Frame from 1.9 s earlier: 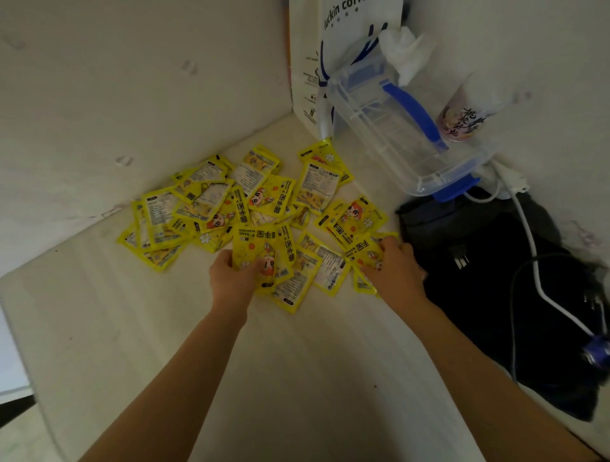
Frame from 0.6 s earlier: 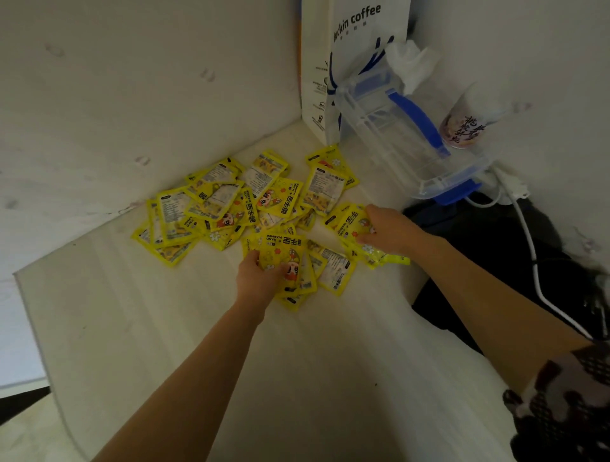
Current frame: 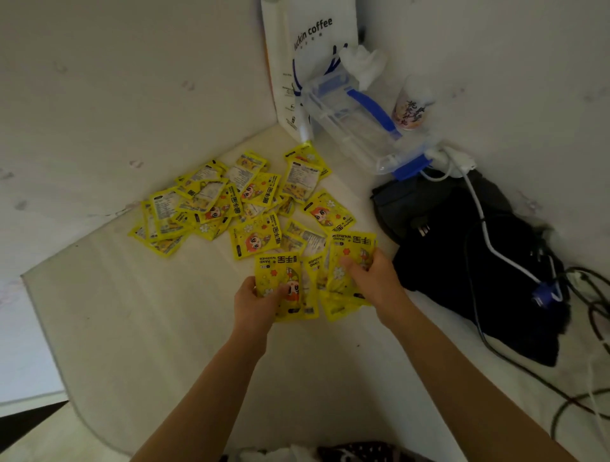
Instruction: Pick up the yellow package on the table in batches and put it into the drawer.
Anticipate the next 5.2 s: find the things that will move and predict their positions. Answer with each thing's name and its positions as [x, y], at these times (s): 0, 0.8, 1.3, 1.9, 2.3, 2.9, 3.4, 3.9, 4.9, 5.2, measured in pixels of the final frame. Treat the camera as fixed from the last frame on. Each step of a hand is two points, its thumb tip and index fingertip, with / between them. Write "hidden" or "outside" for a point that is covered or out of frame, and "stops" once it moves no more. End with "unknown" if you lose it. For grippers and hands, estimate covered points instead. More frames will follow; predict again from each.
bunch of yellow packets: [281, 285] [272, 377] outside outside outside outside outside outside outside outside
bunch of yellow packets: [349, 269] [337, 420] outside outside outside outside outside outside outside outside
left hand: [289, 287]/[278, 280] [276, 388]/[272, 375] outside outside outside outside outside outside outside outside
right hand: [341, 256]/[351, 251] [341, 411]/[347, 418] outside outside outside outside outside outside outside outside

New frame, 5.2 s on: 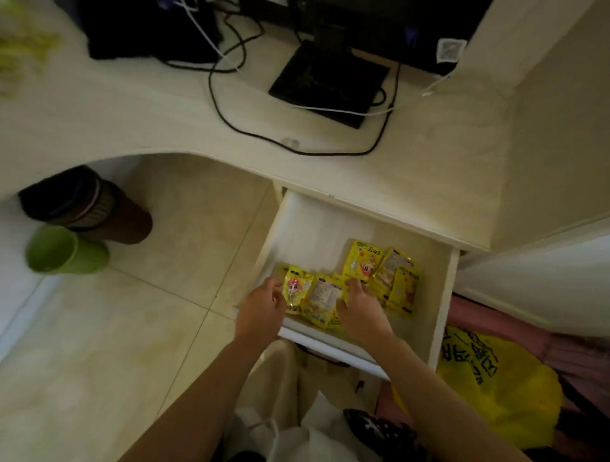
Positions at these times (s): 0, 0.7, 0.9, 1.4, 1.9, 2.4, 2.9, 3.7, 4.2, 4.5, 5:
left hand: [280, 291]/[282, 280] [66, 339]/[74, 325] [10, 337]/[20, 325] outside outside outside outside outside outside outside outside
right hand: [340, 296]/[347, 281] [160, 296]/[169, 281] [106, 295]/[118, 278] [30, 206]/[40, 197] outside outside outside outside outside outside outside

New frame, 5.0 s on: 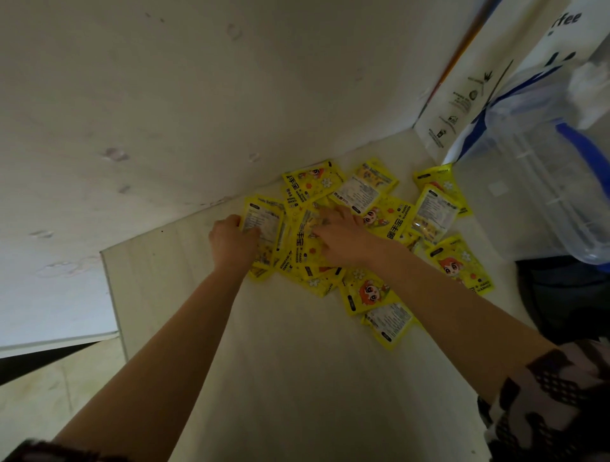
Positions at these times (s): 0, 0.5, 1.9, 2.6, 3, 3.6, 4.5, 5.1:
bunch of yellow packets: [262, 231] [269, 231] [262, 291] [266, 323] [284, 368] [273, 458] outside outside
bunch of yellow packets: [311, 238] [316, 231] [323, 252] [345, 302] [348, 362] outside outside outside
left hand: [256, 227]/[253, 227] [264, 226]/[258, 220] [254, 286]/[250, 282] [256, 320]/[253, 317] [276, 363]/[273, 362] [267, 446]/[266, 446] outside outside
right hand: [323, 249]/[310, 229] [328, 225]/[320, 211] [331, 253]/[312, 237] [346, 292]/[356, 291] [354, 358]/[361, 337] outside outside outside

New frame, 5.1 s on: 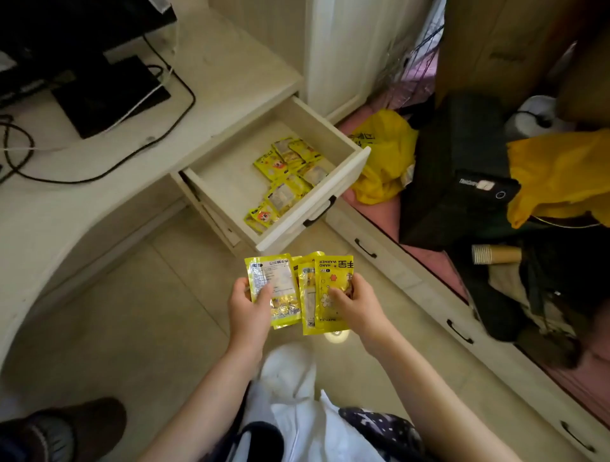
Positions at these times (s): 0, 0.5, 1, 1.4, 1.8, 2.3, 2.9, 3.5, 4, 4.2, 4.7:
bunch of yellow packets: [274, 290] [282, 183] [275, 153] [251, 173] [238, 192] [237, 193] [241, 195] [241, 195] [241, 195] [241, 195] hidden
bunch of yellow packets: [326, 292] [325, 197] [313, 159] [282, 162] [262, 179] [270, 167] [265, 170] [265, 170] [265, 170] [265, 170] hidden
left hand: [269, 283]/[266, 282] [276, 177]/[273, 174] [270, 149]/[264, 150] [246, 167]/[239, 176] [234, 191]/[232, 196] [239, 197]/[233, 199] [248, 188]/[230, 186] [250, 256]/[243, 257] [198, 395]/[188, 396] [158, 453]/[149, 452] outside
right hand: [331, 289]/[332, 282] [329, 182]/[331, 182] [314, 140]/[314, 142] [280, 145]/[278, 146] [259, 165]/[259, 165] [273, 157]/[275, 160] [292, 148]/[285, 148] [260, 208]/[249, 211] [201, 309]/[191, 309] [164, 348]/[155, 347] outside

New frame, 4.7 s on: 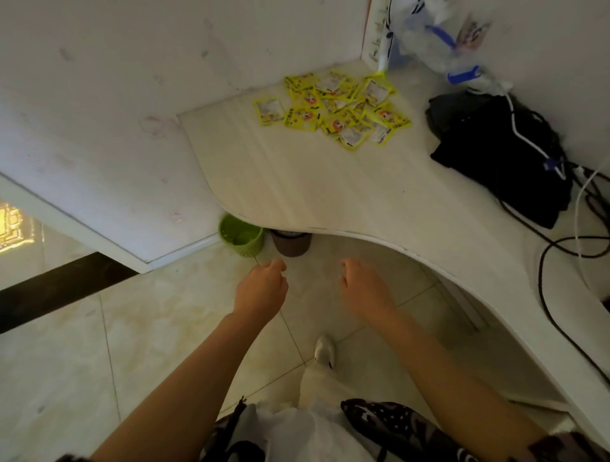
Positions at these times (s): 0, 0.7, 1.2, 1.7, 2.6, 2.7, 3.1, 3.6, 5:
bunch of yellow packets: [270, 111] [270, 111] [270, 111] [269, 108] [270, 113] [273, 105] [298, 76] [307, 84] [344, 102]
bunch of yellow packets: [304, 119] [304, 119] [304, 119] [298, 118] [304, 118] [315, 104] [339, 74] [335, 78] [378, 95]
left hand: [282, 272]/[282, 264] [294, 167]/[295, 164] [270, 122]/[270, 122] [269, 107]/[253, 104] [272, 113]/[264, 106] [276, 105]/[267, 99] [295, 78]/[292, 74] [298, 81]/[294, 78] [339, 91]/[342, 81]
right hand: [343, 270]/[343, 262] [349, 165]/[349, 161] [328, 121]/[332, 123] [308, 108]/[310, 105] [309, 106]/[310, 105] [319, 94]/[320, 92] [342, 73]/[349, 65] [336, 75]/[342, 71] [379, 88]/[384, 87]

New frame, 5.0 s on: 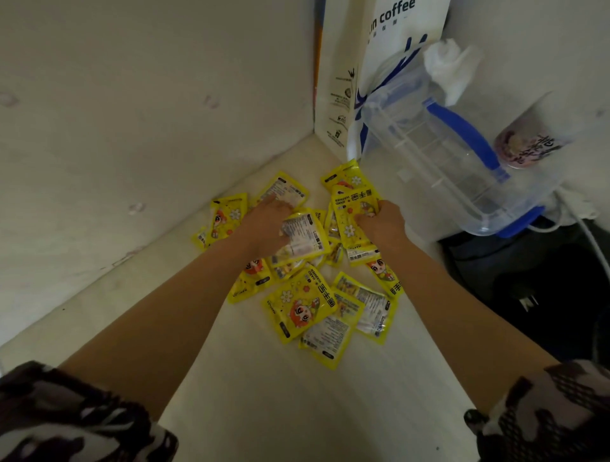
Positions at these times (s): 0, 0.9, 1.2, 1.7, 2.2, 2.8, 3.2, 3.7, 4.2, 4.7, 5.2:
bunch of yellow packets: [301, 236] [289, 231] [265, 284] [258, 449] outside outside outside hidden outside outside outside
bunch of yellow packets: [356, 219] [368, 219] [379, 283] outside outside outside hidden hidden hidden outside outside
left hand: [289, 235]/[291, 205] [273, 233]/[270, 230] [265, 284]/[258, 268] [257, 427]/[253, 422] outside outside outside outside outside outside outside
right hand: [356, 214]/[366, 217] [371, 208]/[380, 209] [377, 268]/[386, 262] [357, 431]/[367, 418] outside outside outside unknown

